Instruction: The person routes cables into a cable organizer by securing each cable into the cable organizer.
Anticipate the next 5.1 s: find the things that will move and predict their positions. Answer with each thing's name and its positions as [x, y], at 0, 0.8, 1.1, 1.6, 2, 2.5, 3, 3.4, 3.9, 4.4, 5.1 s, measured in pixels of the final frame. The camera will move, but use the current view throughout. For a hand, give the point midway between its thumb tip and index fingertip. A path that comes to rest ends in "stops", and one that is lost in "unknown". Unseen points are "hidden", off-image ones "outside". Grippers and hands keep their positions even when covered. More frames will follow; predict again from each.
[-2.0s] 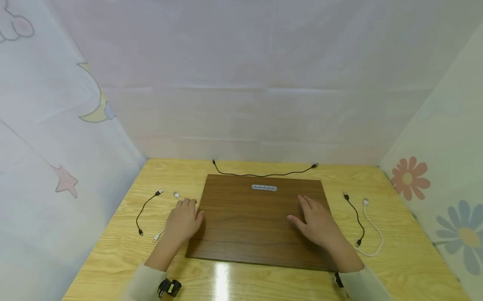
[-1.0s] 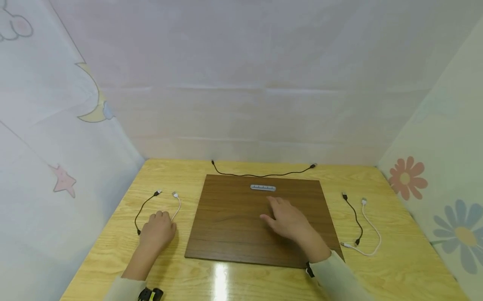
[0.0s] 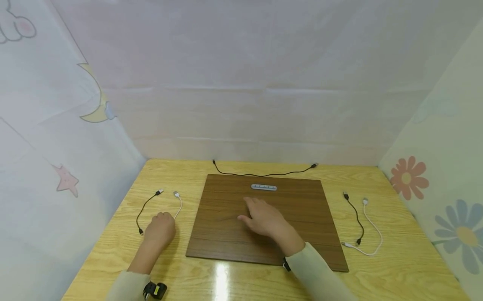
short white USB cable: [176, 215] [178, 208] [182, 205] [200, 203] [210, 207] [228, 211] [241, 212] [251, 215] [262, 213] [266, 212] [271, 211]
left hand: [171, 225] [178, 217] [184, 212] [202, 211] [213, 214] [227, 222] [240, 231] [251, 236] [262, 237] [265, 237] [270, 233]
right hand: [246, 208] [229, 209] [226, 208] [221, 204] [225, 202] [235, 198] [247, 195] [259, 193] [269, 192] [274, 192] [281, 189]

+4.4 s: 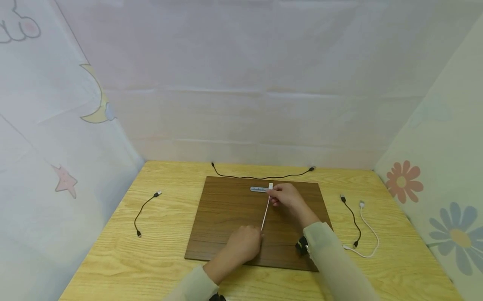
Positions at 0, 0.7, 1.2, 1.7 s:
left hand: [264, 239] [269, 235] [274, 231] [274, 229]

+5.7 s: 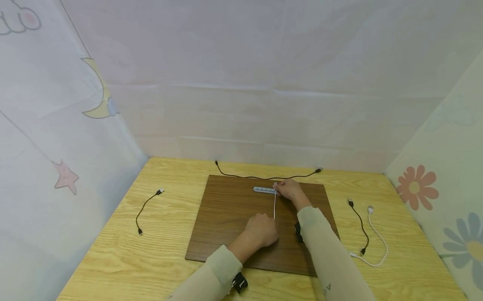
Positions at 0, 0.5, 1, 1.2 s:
left hand: [279, 229] [280, 230] [274, 228] [267, 224]

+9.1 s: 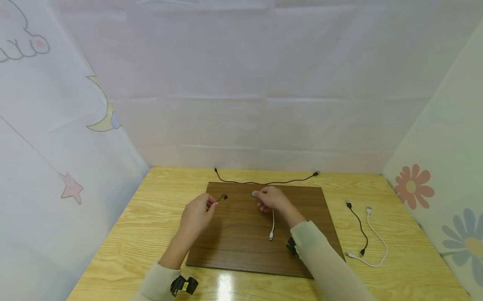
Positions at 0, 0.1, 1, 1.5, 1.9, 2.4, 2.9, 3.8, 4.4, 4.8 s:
short black USB cable: [217, 201] [221, 201] [241, 207] [249, 213] [253, 214] [255, 212] [262, 212] [266, 209] stops
left hand: [220, 206] [223, 206] [243, 212] [250, 218] [252, 222] [255, 224] [260, 227] [266, 227] stops
right hand: [260, 198] [259, 198] [252, 202] [257, 203] [258, 201] [264, 198] [273, 192] stops

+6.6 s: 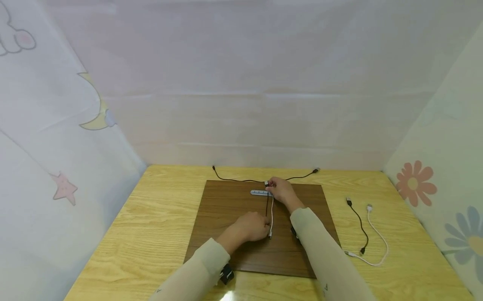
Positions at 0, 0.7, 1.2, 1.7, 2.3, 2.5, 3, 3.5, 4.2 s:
left hand: [274, 227] [272, 228] [272, 227] [271, 229] [266, 233] [262, 234] [240, 229] stops
right hand: [273, 187] [272, 186] [273, 187] [274, 188] [278, 192] [280, 194] [291, 202] [312, 209] [352, 203]

